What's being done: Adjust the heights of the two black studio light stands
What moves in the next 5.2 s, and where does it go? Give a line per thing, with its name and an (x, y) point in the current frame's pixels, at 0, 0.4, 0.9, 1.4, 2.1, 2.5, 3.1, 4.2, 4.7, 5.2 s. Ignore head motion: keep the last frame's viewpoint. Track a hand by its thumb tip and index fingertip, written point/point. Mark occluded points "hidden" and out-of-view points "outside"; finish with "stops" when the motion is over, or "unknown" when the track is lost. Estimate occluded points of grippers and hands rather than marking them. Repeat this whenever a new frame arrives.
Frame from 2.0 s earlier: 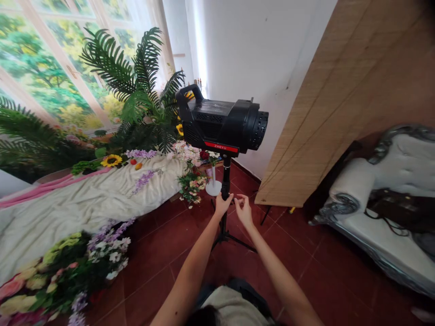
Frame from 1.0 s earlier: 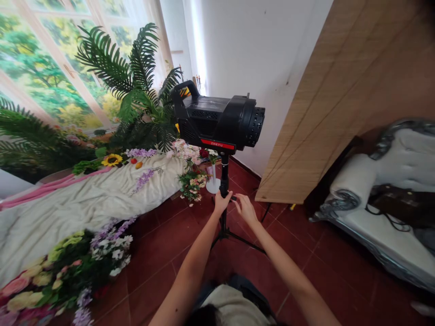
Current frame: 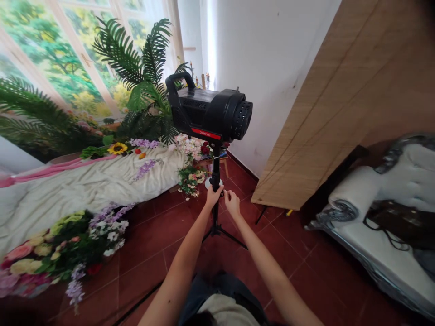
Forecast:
left hand: (224, 186)/(221, 185) (204, 231)/(204, 234) outside unknown
right hand: (226, 192)/(225, 197) (226, 195)/(225, 198) (204, 238)/(209, 240) outside outside outside outside outside unknown

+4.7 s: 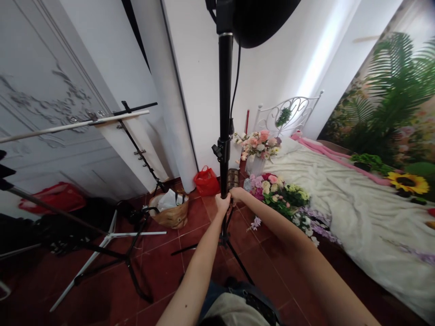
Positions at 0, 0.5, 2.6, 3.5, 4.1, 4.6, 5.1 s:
black light stand with round dome lamp: (224, 147) (225, 146) (225, 161) stops
left hand: (230, 193)/(229, 198) (230, 193)/(228, 197) (231, 206)/(227, 200) stops

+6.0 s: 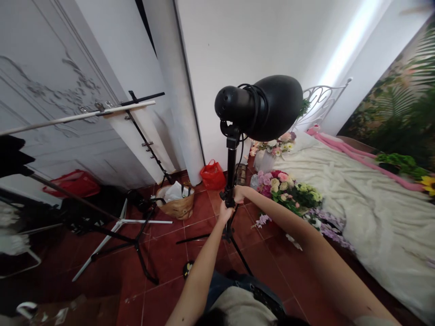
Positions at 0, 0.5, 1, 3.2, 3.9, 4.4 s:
black light stand with round dome lamp: (232, 158) (233, 158) (233, 157) (251, 264) stops

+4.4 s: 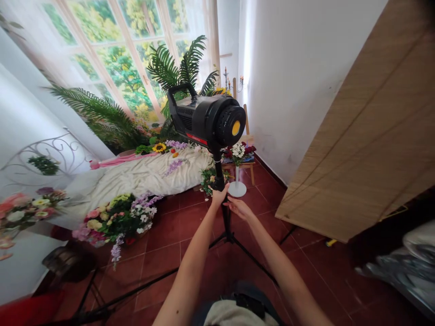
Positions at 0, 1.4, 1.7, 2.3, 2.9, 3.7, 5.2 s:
black light stand with boxy red-labelled LED light: (217, 161) (218, 161) (218, 156) (215, 135) stops
right hand: (228, 198)/(227, 200) (214, 190)/(219, 175) (214, 186)/(218, 173) (209, 163)/(214, 148) (208, 162)/(213, 146) (230, 196)/(229, 204) (231, 199)/(229, 202)

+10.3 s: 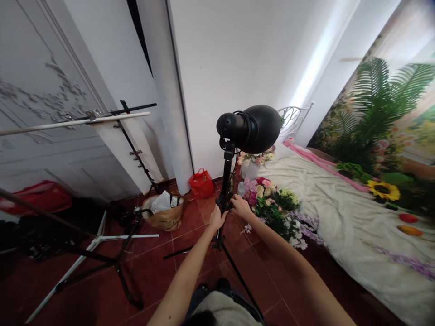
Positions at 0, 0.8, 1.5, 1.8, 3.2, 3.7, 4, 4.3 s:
black light stand with round dome lamp: (228, 167) (229, 168) (228, 168) (228, 167) (229, 166) (233, 152) stops

